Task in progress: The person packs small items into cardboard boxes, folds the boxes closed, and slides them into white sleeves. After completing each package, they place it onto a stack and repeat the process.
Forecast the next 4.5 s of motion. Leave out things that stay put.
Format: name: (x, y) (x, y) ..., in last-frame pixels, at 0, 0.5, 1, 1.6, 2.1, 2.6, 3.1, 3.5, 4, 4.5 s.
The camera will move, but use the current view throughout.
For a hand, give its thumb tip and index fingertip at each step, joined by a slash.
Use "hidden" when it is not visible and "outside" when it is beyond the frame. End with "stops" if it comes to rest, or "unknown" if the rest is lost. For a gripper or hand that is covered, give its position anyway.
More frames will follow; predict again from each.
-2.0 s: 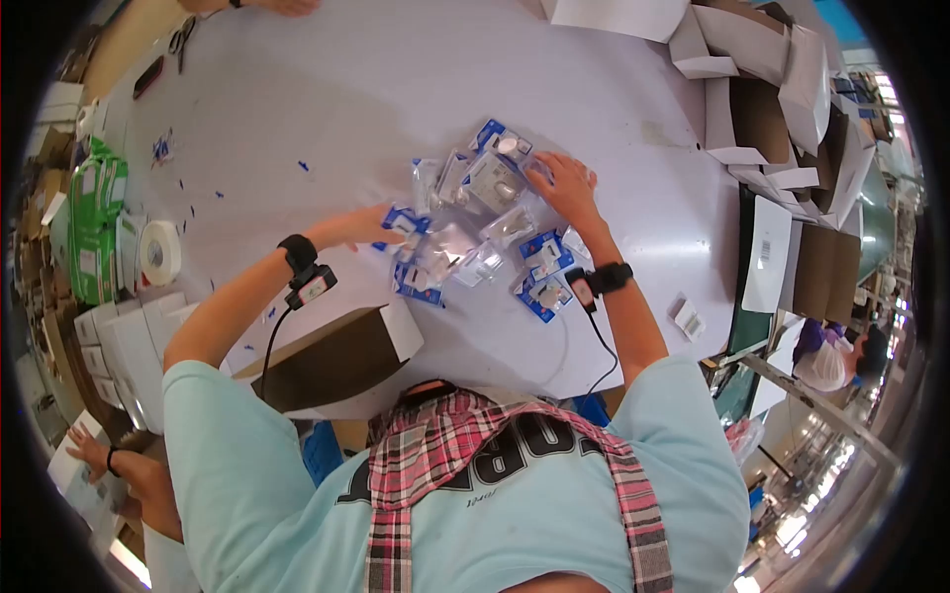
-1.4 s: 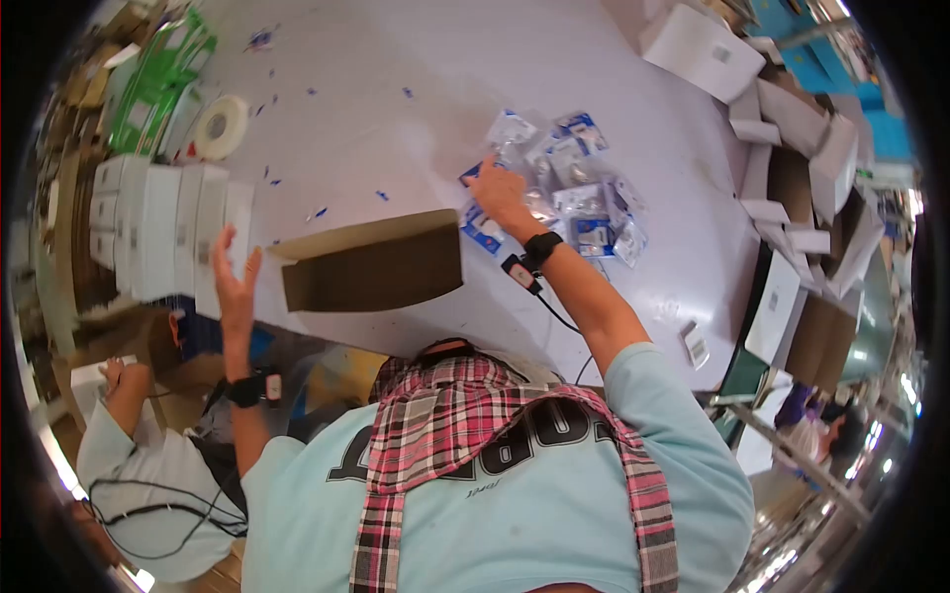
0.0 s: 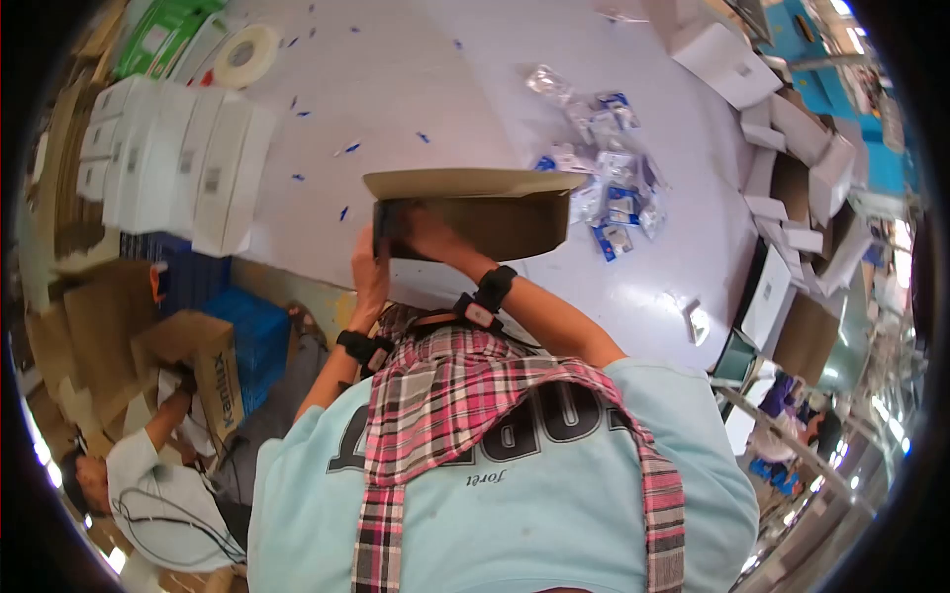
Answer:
white cardboard box: (475, 215) (441, 236) (470, 222) (485, 229) (483, 222) (479, 220) (473, 203) (478, 207) (480, 194) (478, 204)
blue blister pack: (389, 225) (366, 227) (389, 221) (393, 222) (397, 222) (396, 222) (385, 216) (390, 216) hidden hidden
blue blister pack: hidden (555, 180) (590, 172) (465, 212) (433, 217) (441, 218) (406, 219) (413, 218) (425, 215) (416, 221)
left hand: (385, 236)/(380, 223) (355, 237)/(353, 230) (380, 229)/(379, 218) (383, 228)/(378, 208) (387, 228)/(377, 207) (386, 227)/(377, 210) (387, 231)/(381, 220) (398, 227)/(387, 217) (406, 232)/(423, 210) (405, 236)/(418, 224)
right hand: (393, 231)/(396, 222) (575, 168)/(578, 156) (619, 172)/(609, 169) (502, 212)/(487, 205) (423, 254)/(419, 235) (458, 217)/(463, 207) (420, 214)/(413, 202) (423, 205)/(428, 192) (442, 220)/(437, 205) (595, 208)/(594, 196)

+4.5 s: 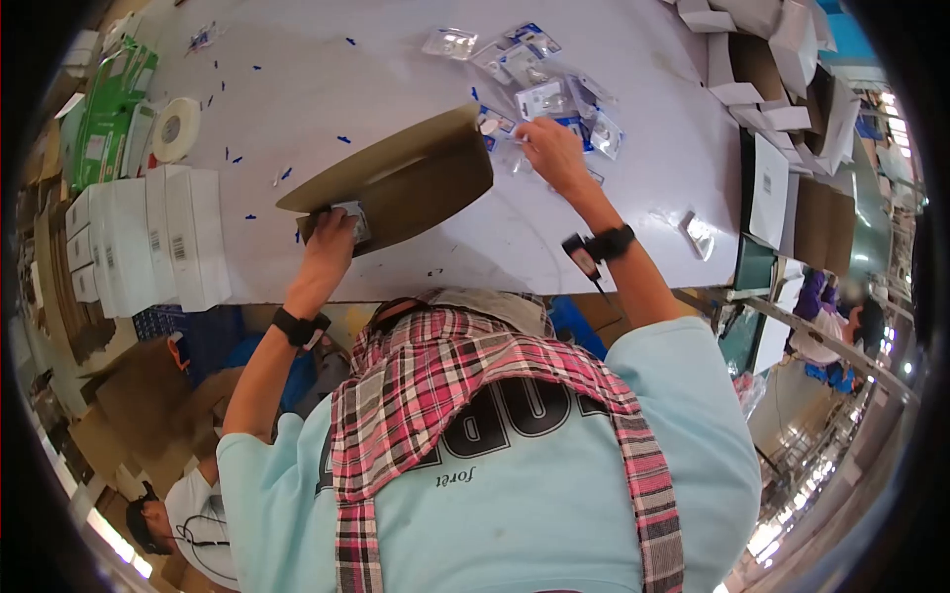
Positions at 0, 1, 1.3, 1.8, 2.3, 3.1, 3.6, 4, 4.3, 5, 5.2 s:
blue blister pack: (521, 153) (362, 214) (359, 219) (363, 218) (361, 219) (358, 220) hidden hidden hidden hidden hidden
blue blister pack: (494, 126) (494, 126) (494, 126) (494, 126) (482, 138) (426, 215) (374, 213) stops
blue blister pack: (574, 179) (574, 179) (574, 179) (574, 179) (574, 179) (574, 179) (574, 179) (574, 179) (574, 179) (567, 182) (477, 202)
left hand: (345, 238)/(353, 223) (359, 239)/(349, 194) (357, 244)/(351, 198) (351, 245)/(352, 208) (349, 244)/(351, 208) (347, 243)/(348, 213) (346, 246)/(348, 210) (354, 249)/(348, 197) (367, 242)/(362, 196) stops
right hand: (528, 147)/(521, 134) (351, 223)/(363, 205) (358, 214)/(361, 199) (501, 115)/(501, 103) (474, 121)/(483, 106) (392, 203)/(400, 199) (359, 215)/(367, 209) (361, 228)/(368, 214) (361, 232)/(366, 206) (566, 200)/(572, 171) (491, 223)/(488, 186)

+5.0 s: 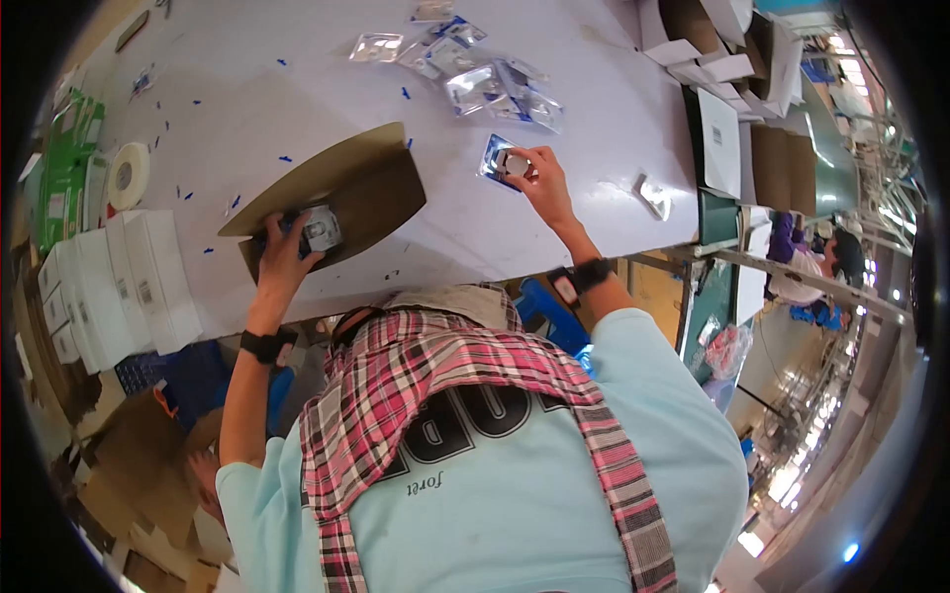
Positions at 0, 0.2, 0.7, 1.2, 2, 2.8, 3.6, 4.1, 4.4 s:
white cardboard box: (335, 200) (325, 203) (331, 212) (320, 207) stops
blue blister pack: (506, 163) (415, 195) (319, 228) (324, 225) (322, 227) hidden hidden hidden hidden
blue blister pack: (509, 108) (509, 108) (509, 108) (509, 108) (497, 128) (318, 224) (330, 220) (342, 226) (338, 220)
left hand: (315, 256)/(305, 212) (316, 255)/(304, 214) (320, 256)/(303, 214) (323, 252)/(317, 215) (323, 253)/(316, 217) (320, 253)/(308, 222) (319, 253)/(309, 213) (346, 245)/(336, 205) (341, 240)/(335, 204)
right hand: (507, 180)/(510, 152) (430, 214)/(421, 178) (340, 230)/(329, 212) (371, 199)/(360, 186) (515, 145)/(503, 105) (335, 223)/(313, 218) (339, 239)/(336, 199) (354, 235)/(344, 209) (468, 74)/(463, 64)

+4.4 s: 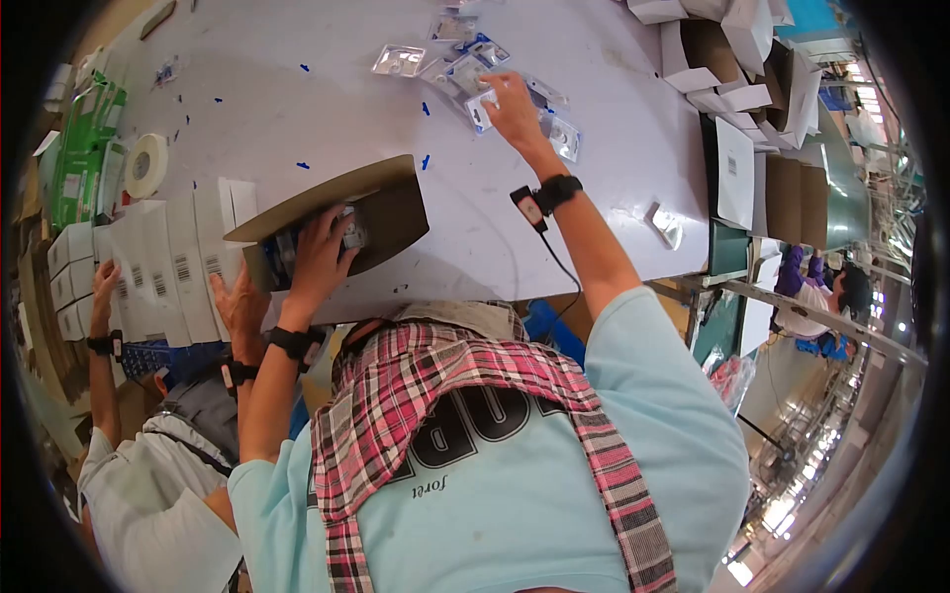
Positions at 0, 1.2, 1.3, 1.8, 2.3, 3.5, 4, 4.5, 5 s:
blue blister pack: (485, 108) (360, 222) (358, 222) (357, 231) (362, 228) hidden hidden hidden hidden
blue blister pack: (564, 139) (564, 139) (564, 139) (564, 139) (562, 141) (376, 224) (381, 227) (385, 219) hidden
blue blister pack: (540, 93) (540, 93) (540, 93) (540, 93) (540, 93) (540, 93) (540, 93) (531, 100) (429, 226)
left hand: (353, 251)/(349, 216) (354, 254)/(347, 221) (355, 256)/(348, 220) (358, 255)/(355, 214) (355, 256)/(353, 215) (357, 250)/(358, 209) (372, 240)/(385, 206) (374, 241)/(385, 208) (372, 241)/(377, 210)
right hand: (488, 95)/(484, 84) (363, 235)/(371, 208) (358, 247)/(371, 212) (385, 242)/(378, 225) (552, 148)/(570, 135) (370, 247)/(393, 194) (394, 268)/(388, 231) (550, 102)/(551, 87) (455, 213)/(435, 218)

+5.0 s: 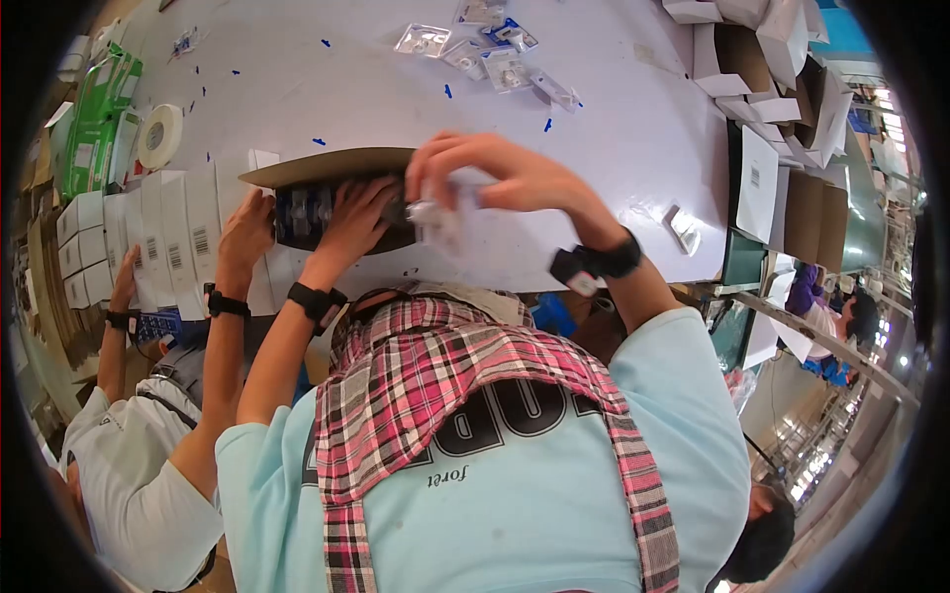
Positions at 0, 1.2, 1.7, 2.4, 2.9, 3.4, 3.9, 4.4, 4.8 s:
white cardboard box: (344, 199) (373, 191) (379, 194) (367, 189) (369, 197) (372, 196) (368, 193) (377, 197) (382, 198)
blue blister pack: (442, 216) (419, 198) (429, 190) (408, 187) (425, 189) (430, 186) hidden hidden hidden
blue blister pack: (557, 90) (557, 90) (557, 90) (557, 90) (554, 92) (547, 96) (432, 181) (444, 178) (454, 174)
left hand: (385, 223)/(392, 191) (409, 219)/(408, 185) (428, 210)/(420, 155) (425, 203)/(415, 164) (429, 207)/(420, 168) (434, 205)/(421, 166) (432, 204)/(416, 167) (432, 202)/(418, 168) (269, 240)/(262, 218)
right hand: (470, 204)/(450, 208) (419, 214)/(437, 176) (443, 193)/(449, 186) (412, 194)/(415, 185) (570, 112)/(588, 92) (566, 104)/(562, 100) (430, 163)/(436, 162) (437, 161)/(436, 148) (486, 145)/(474, 131)

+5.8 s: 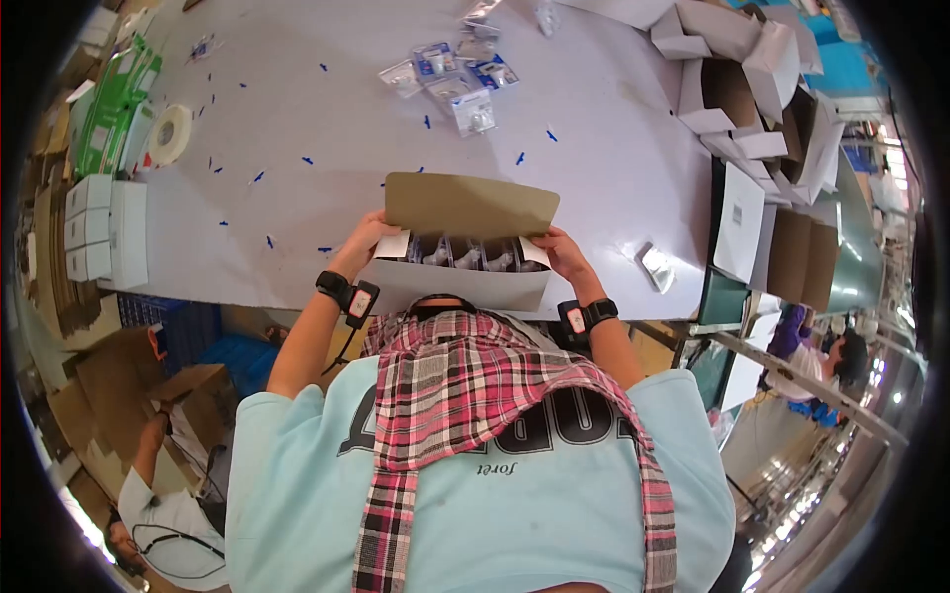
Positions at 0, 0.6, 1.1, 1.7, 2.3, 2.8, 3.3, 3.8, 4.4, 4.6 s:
left hand: (399, 229)/(408, 217) (393, 218)/(408, 224) (409, 228)/(416, 215) (429, 236)/(434, 214) (433, 229)/(439, 216) (433, 219)/(437, 213) (418, 213)/(427, 213) (406, 207)/(418, 213) (405, 219)/(415, 221) (407, 221)/(414, 223)
right hand: (533, 239)/(523, 225) (544, 237)/(535, 234) (522, 249)/(510, 226) (484, 250)/(482, 219) (488, 238)/(488, 225) (502, 223)/(497, 221) (508, 226)/(501, 222) (519, 228)/(512, 226) (529, 227)/(519, 225) (537, 232)/(526, 229)

